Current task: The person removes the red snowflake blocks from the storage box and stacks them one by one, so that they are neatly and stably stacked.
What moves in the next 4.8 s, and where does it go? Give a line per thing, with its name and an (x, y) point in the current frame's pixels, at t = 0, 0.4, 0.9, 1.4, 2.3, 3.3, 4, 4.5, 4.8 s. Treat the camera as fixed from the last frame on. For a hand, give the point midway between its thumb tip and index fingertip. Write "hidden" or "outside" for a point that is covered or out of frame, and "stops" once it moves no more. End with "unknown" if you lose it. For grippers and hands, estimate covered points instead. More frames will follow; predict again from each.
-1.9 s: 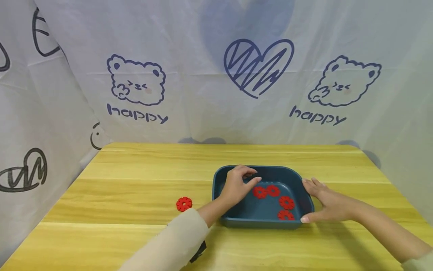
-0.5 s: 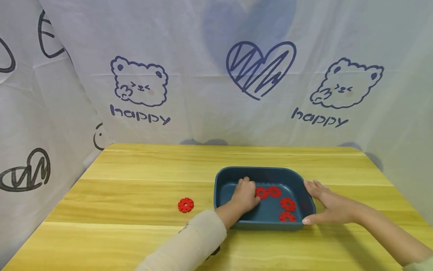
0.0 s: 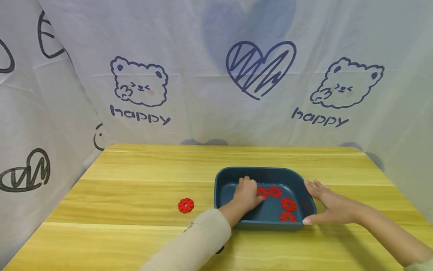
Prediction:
red snowflake block: (262, 193) (261, 193) (265, 193) (273, 196) (254, 195) (225, 191) (204, 190) (187, 199) (184, 203)
left hand: (256, 195) (254, 195) (259, 193) (265, 192) (248, 193) (220, 190) (201, 189) (185, 197) (181, 201)

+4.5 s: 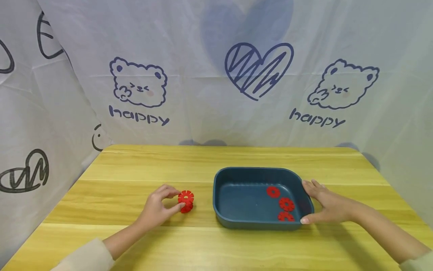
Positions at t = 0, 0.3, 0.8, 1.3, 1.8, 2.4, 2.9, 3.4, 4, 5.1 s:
left hand: (184, 197) (180, 201) (181, 202) (181, 202) (181, 202) (182, 201) (182, 201) (182, 201) (183, 186) (242, 173)

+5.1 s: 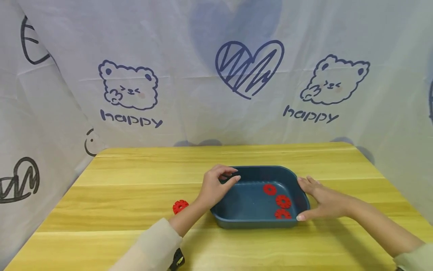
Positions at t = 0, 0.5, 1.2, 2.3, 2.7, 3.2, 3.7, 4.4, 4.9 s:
red snowflake block: (270, 190) (270, 190) (270, 190) (269, 193) (268, 199) (268, 195) (257, 190) (231, 196) (215, 199)
left hand: (236, 173) (256, 171) (264, 180) (261, 194) (261, 196) (261, 192) (249, 190) (226, 195) (210, 197)

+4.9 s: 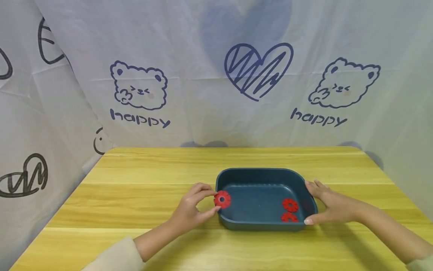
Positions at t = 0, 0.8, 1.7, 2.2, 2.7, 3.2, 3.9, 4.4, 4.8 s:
red snowflake block: (222, 199) (190, 200) (185, 206) stops
left hand: (217, 198) (187, 200) (182, 203) stops

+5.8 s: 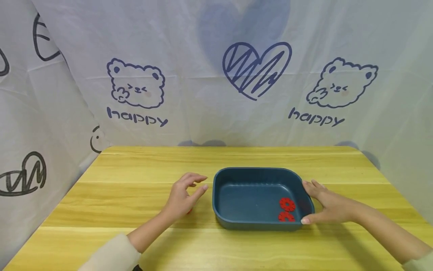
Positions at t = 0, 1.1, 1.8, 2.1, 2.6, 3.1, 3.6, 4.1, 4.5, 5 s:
red snowflake block: (288, 205) (288, 205) (288, 205) (288, 205) (288, 204) (287, 203) (286, 203) (281, 200) (278, 196) (272, 191)
left hand: (207, 180) (264, 177) (285, 188) (281, 196) (278, 203) (276, 203) (275, 203) (272, 199) (271, 192) (264, 189)

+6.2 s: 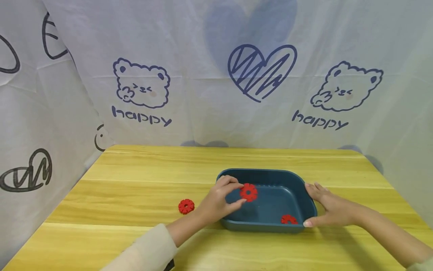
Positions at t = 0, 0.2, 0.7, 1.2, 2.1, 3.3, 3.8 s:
red snowflake block: (248, 193) (244, 194) (234, 196) (219, 196) (192, 198) (184, 204) (185, 205)
left hand: (242, 192) (237, 193) (227, 194) (214, 195) (189, 198) (182, 201) (182, 202)

